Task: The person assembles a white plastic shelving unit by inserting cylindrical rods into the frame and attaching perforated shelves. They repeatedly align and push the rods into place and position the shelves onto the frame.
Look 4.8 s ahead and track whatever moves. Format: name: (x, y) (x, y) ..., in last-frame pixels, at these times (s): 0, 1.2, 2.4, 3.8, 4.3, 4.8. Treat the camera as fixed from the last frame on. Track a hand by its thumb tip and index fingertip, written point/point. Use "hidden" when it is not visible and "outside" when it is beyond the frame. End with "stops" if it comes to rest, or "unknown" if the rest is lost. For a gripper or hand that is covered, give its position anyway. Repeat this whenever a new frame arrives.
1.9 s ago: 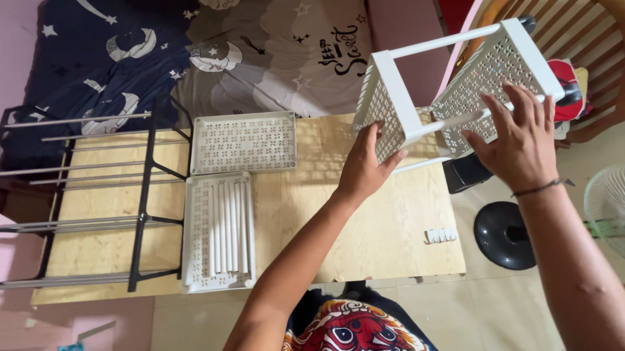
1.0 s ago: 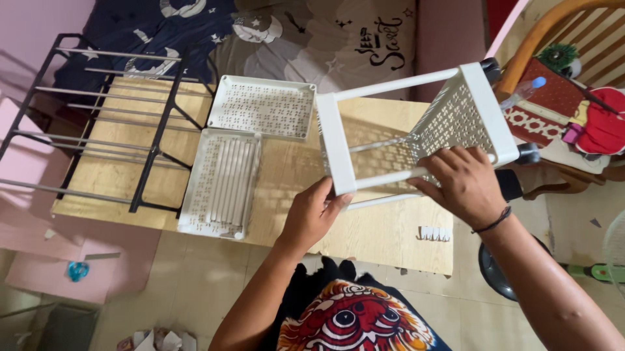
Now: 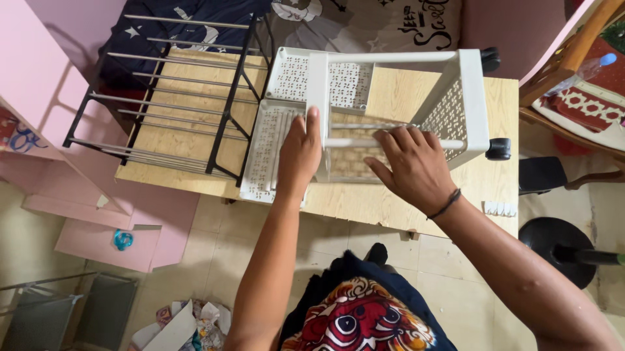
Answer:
white plastic wheeled shelving unit: (395, 115) (399, 116) (402, 108) (407, 113) (410, 119) (410, 119)
left hand: (313, 111)/(313, 127) (318, 99)/(327, 114) (319, 91)/(326, 99) (325, 96)/(333, 110) (330, 100)/(337, 118) (327, 99)/(335, 115)
right hand: (368, 160)/(380, 139) (350, 143)/(379, 152) (335, 129)/(360, 145) (342, 141)/(354, 131) (342, 140)/(369, 145) (344, 140)/(364, 141)

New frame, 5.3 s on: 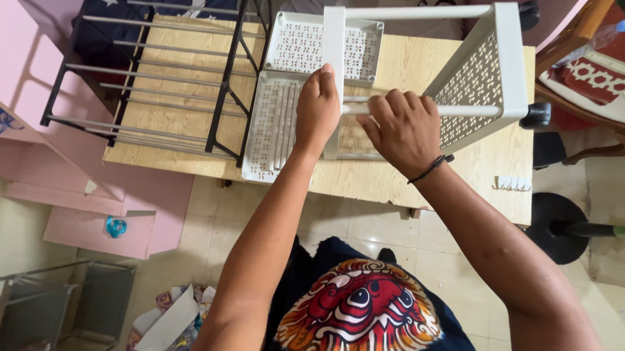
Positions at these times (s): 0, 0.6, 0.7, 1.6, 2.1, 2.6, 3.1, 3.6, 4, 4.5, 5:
white plastic wheeled shelving unit: (422, 83) (421, 81) (421, 79) (417, 83) (410, 88) (417, 79) (415, 75) (416, 77) (415, 79) (421, 71) (419, 70)
left hand: (327, 66)/(338, 72) (331, 64)/(340, 76) (331, 64)/(337, 79) (405, 121)/(392, 101) (413, 114)/(379, 127) (410, 106)/(392, 103) (403, 108)/(393, 97) (409, 108)/(387, 106) (411, 108)/(381, 121) (402, 103)/(396, 89) (410, 99)/(393, 94)
right hand: (356, 117)/(377, 110) (359, 108)/(382, 119) (361, 109)/(383, 114) (430, 109)/(442, 113) (430, 103)/(442, 110) (431, 90)/(440, 104) (425, 109)/(435, 90) (434, 89)/(444, 114) (432, 90)/(444, 100) (427, 98)/(443, 89) (422, 97)/(440, 91)

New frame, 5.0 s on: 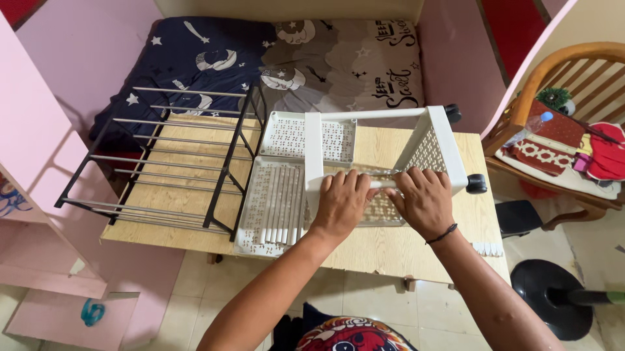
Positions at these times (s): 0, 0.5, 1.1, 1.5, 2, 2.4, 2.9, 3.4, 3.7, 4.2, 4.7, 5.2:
left hand: (377, 188)/(363, 184) (378, 185)/(353, 202) (373, 188)/(365, 176) (371, 190)/(367, 181) (381, 188)/(363, 192) (381, 183)/(356, 203) (373, 183)/(362, 178) (372, 187)/(367, 177) (375, 185)/(364, 181) (378, 185)/(356, 200) (374, 184)/(365, 175) (372, 189)/(368, 179)
right hand: (386, 186)/(400, 181) (393, 175)/(402, 179) (387, 182)/(399, 178) (388, 188)/(397, 179) (395, 173)/(407, 190) (396, 175)/(405, 179) (384, 178)/(396, 178) (392, 186)/(402, 174) (388, 183)/(404, 178) (391, 171)/(413, 184) (389, 176)/(400, 174) (392, 184)/(402, 176)

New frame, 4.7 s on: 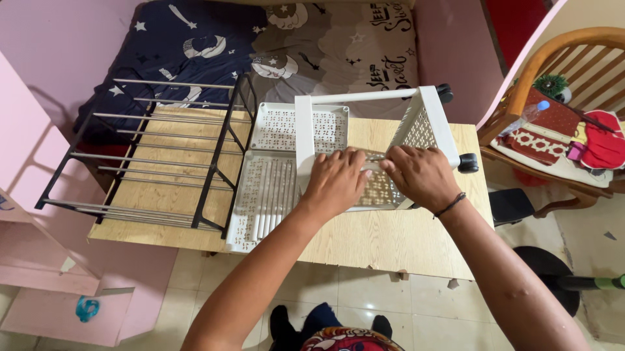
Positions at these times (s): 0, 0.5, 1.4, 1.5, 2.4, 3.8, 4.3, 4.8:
left hand: (368, 171)/(360, 162) (367, 177)/(362, 167) (372, 168)/(357, 170) (370, 167)/(358, 164) (374, 166)/(356, 171) (371, 173)/(362, 164) (374, 171)/(355, 184) (370, 167)/(358, 160)
right hand: (384, 163)/(394, 161) (387, 172)/(396, 163) (391, 152)/(401, 159) (388, 154)/(400, 161) (388, 153)/(395, 164) (381, 171)/(392, 160) (380, 171)/(397, 175) (380, 169)/(388, 161)

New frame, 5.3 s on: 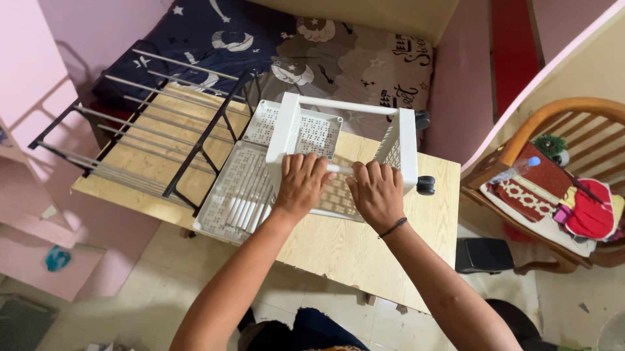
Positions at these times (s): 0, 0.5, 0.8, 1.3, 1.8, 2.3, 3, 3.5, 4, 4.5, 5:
left hand: (335, 173)/(322, 165) (340, 167)/(314, 181) (341, 172)/(317, 186) (339, 178)/(332, 167) (339, 178)/(330, 171) (339, 178)/(320, 185) (338, 179)/(331, 164) (339, 179)/(325, 178) (341, 177)/(323, 184) (334, 181)/(330, 166) (336, 177)/(324, 172)
right hand: (349, 178)/(357, 167) (354, 164)/(365, 170) (358, 172)/(366, 174) (363, 167)/(368, 166) (353, 181)/(364, 173) (362, 167)/(369, 177) (348, 179)/(360, 171) (353, 169)/(364, 183) (357, 166)/(367, 177) (351, 178)/(357, 171) (346, 179)/(361, 178)

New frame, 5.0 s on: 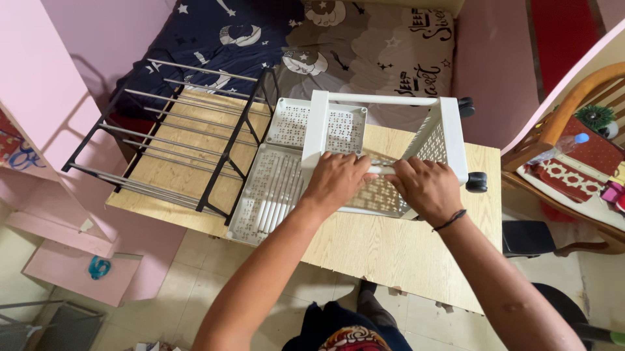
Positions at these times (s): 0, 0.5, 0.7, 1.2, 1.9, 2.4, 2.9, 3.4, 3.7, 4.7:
left hand: (375, 173)/(361, 169) (377, 170)/(356, 178) (376, 168)/(365, 162) (375, 173)/(366, 162) (375, 175)/(357, 182) (380, 173)/(369, 160) (371, 174)/(360, 167) (371, 172)/(360, 174) (371, 173)/(366, 164) (373, 175)/(355, 181)
right hand: (387, 175)/(402, 172) (388, 169)/(398, 176) (389, 167)/(399, 165) (391, 175)/(400, 162) (399, 165)/(408, 170) (396, 168)/(402, 166) (388, 172)/(400, 175) (396, 159)/(405, 168) (393, 163)/(405, 171) (384, 167)/(401, 182)

